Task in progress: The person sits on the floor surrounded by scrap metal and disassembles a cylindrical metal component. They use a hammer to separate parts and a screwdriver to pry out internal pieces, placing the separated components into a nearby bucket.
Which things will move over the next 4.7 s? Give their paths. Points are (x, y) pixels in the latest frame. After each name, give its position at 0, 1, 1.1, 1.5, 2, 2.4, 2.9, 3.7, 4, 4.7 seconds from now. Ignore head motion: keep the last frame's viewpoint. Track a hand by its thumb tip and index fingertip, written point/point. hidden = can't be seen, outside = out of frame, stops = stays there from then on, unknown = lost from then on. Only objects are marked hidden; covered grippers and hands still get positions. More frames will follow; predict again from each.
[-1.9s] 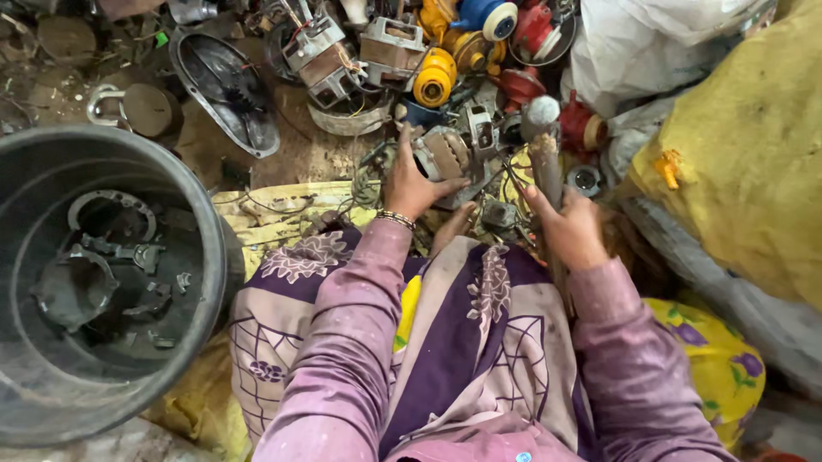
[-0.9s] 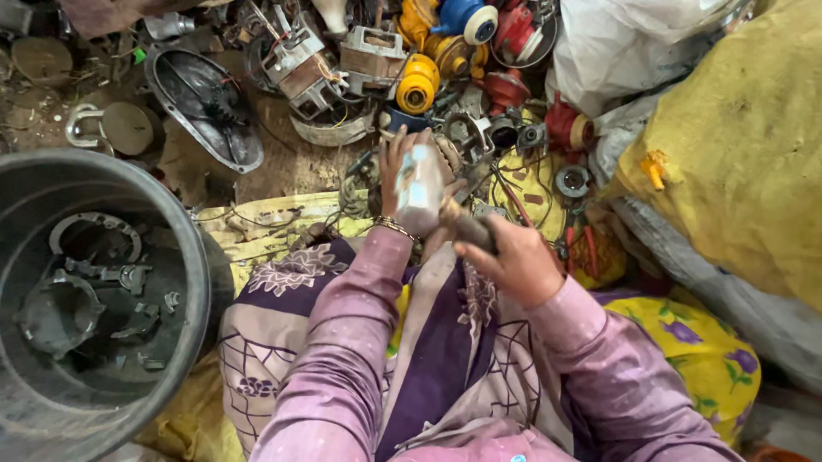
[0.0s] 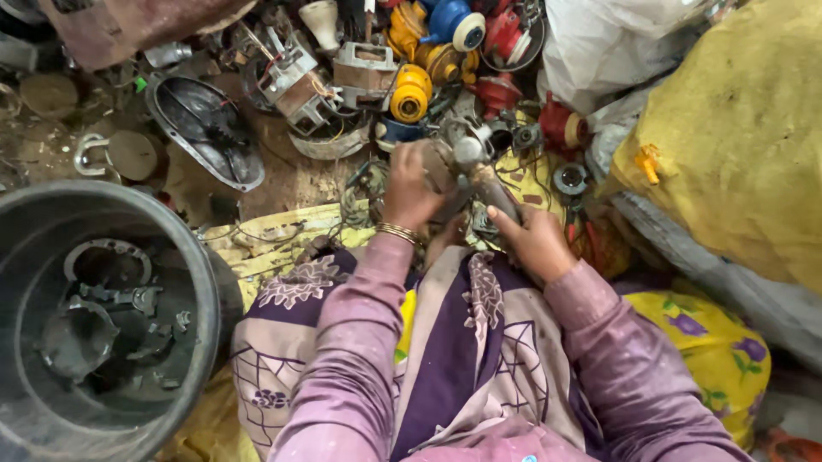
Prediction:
hammer with wooden handle: (488, 182) (546, 206) stops
rusty cylindrical motor body: (439, 167) (434, 298) (438, 325) outside outside outside outside outside outside (330, 444)
round silver motor end cap: (465, 133) (479, 257) (482, 280) (454, 460) outside outside outside outside outside (607, 418)
left hand: (457, 183)/(429, 135) (432, 311)/(427, 254) (430, 333)/(426, 271) outside/(421, 388) outside/(401, 430) outside/(394, 420) outside/(389, 422) outside/(404, 424) outside/(409, 417) outside/(330, 363)
right hand: (493, 212)/(506, 224) (470, 306)/(474, 217) (472, 338)/(469, 243) outside outside/(435, 425) outside/(396, 447) outside/(393, 414) outside outside/(430, 420) outside/(650, 341)

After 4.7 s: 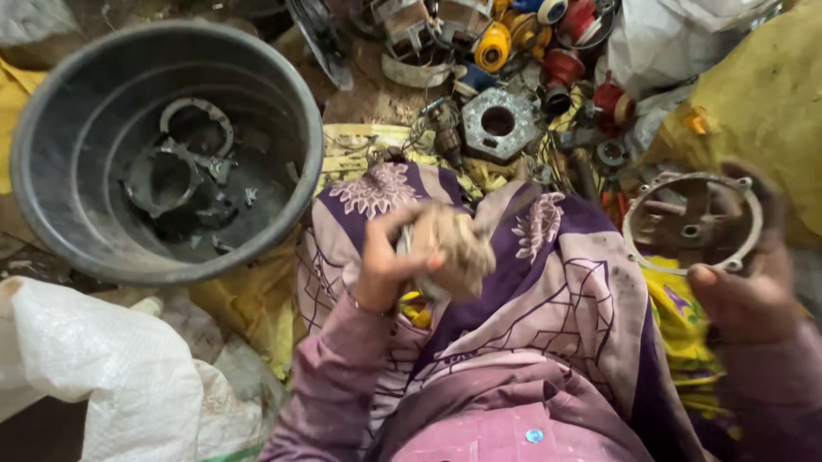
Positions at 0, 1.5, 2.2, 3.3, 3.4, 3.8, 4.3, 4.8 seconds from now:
rusty cylindrical motor body: (446, 252) (447, 115) stops
round silver motor end cap: (692, 225) (486, 176) (498, 206) (499, 220) (500, 220) (500, 221) (499, 224) (488, 202)
long red screwdriver: hidden hidden (589, 281) (552, 301) (552, 301) (550, 303) (551, 298) (544, 259)
left hand: (439, 260)/(441, 209) (455, 141)/(504, 130) (479, 159)/(525, 168) (496, 182)/(531, 202) (496, 182)/(532, 200) (500, 185)/(534, 201) (508, 191)/(530, 195) (480, 176)/(504, 173)
right hand: (698, 273)/(732, 167) (576, 208)/(601, 205) (622, 341)/(622, 305) (604, 349)/(578, 331) (605, 349)/(577, 334) (604, 350)/(575, 335) (593, 343)/(565, 327) (582, 325)/(576, 285)

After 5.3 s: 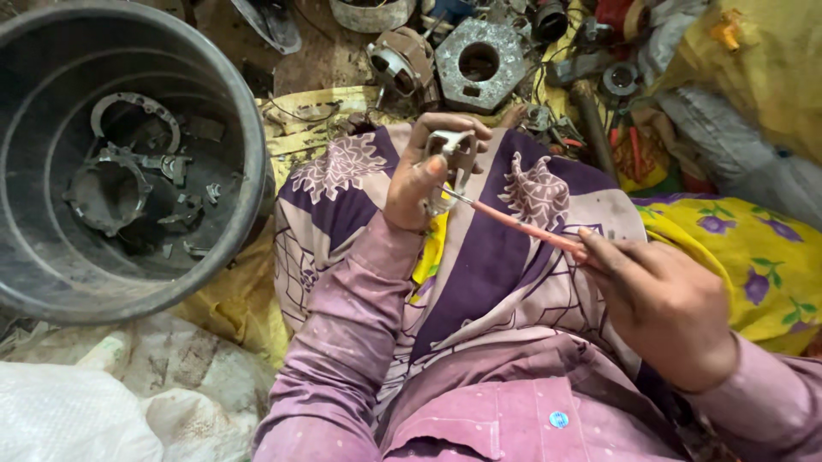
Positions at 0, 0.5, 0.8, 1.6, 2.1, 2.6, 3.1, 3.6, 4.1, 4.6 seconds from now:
round silver motor end cap: (448, 169) (445, 174) (445, 174) (442, 175) (436, 171) (421, 158) (410, 152) (402, 147) (415, 158) (434, 160)
long red screwdriver: (537, 232) (530, 235) (556, 234) (533, 230) (528, 233) (518, 214) (527, 207) (520, 210) (498, 208) (491, 141)
left hand: (435, 160)/(463, 128) (401, 157)/(458, 135) (396, 156)/(460, 131) (401, 161)/(457, 134) (395, 153)/(448, 127) (367, 142)/(428, 116) (354, 134)/(409, 101) (346, 130)/(396, 97) (370, 142)/(421, 112) (383, 135)/(439, 109)
right hand: (591, 274)/(588, 237) (591, 278)/(580, 248) (611, 266)/(598, 237) (582, 265)/(590, 252) (578, 262)/(583, 248) (565, 243)/(572, 230) (579, 241)/(585, 219) (580, 256)/(596, 221) (551, 240)/(542, 209) (462, 186)/(470, 183)

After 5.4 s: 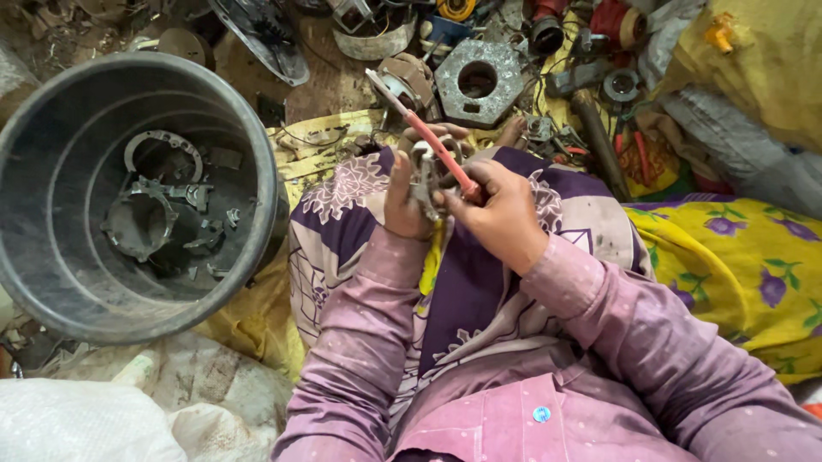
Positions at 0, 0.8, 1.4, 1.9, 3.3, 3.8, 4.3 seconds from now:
long red screwdriver: (429, 137) (413, 153) (430, 130) (439, 130) (415, 161) (424, 138) (426, 137)
left hand: (394, 155)/(437, 130) (403, 150)/(444, 134) (406, 150)/(444, 136) (402, 148)/(440, 134) (405, 148)/(444, 137) stops

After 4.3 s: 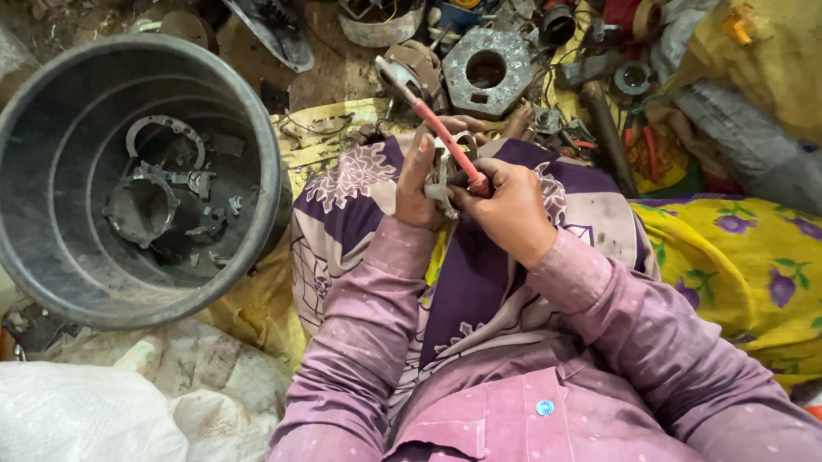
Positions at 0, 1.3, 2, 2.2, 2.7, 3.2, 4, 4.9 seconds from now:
round silver motor end cap: (450, 172) (494, 134) (474, 115) (462, 111) (453, 105) (462, 116) (473, 148) (474, 151)
long red screwdriver: (435, 124) (517, 93) (573, 118) (560, 150) (583, 174) (599, 147) (576, 160) (572, 162)
left hand: (418, 139)/(455, 125) (472, 99)/(499, 98) (439, 70)/(481, 70) (422, 68)/(475, 73) (413, 72)/(460, 75) (437, 77)/(478, 84) (473, 102)/(503, 133) (480, 111)/(498, 134)
right hand: (453, 193)/(469, 185) (501, 160)/(506, 144) (617, 162)/(608, 135) (609, 187)/(609, 156) (608, 193)/(604, 169) (629, 174)/(635, 144) (608, 178)/(607, 152) (596, 182)/(593, 154)

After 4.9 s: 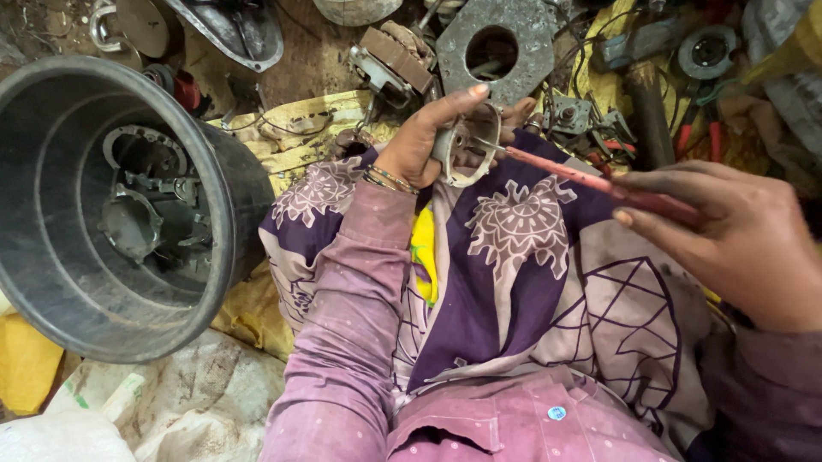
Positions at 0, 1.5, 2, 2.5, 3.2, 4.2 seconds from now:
round silver motor end cap: (469, 144) (457, 113) (456, 108) (448, 99) (439, 86) (457, 94)
long red screwdriver: (588, 180) (594, 139) (575, 142) (576, 126) (558, 121) (539, 120)
left hand: (473, 93)/(505, 115) (442, 77)/(487, 58) (436, 78)/(477, 50) (437, 82)/(464, 35) (431, 78)/(443, 22) (452, 91)/(472, 35)
right hand: (618, 213)/(621, 169) (643, 160)/(646, 153) (632, 164)/(622, 165) (635, 142)/(627, 131) (600, 159)/(614, 134) (575, 160)/(596, 136)

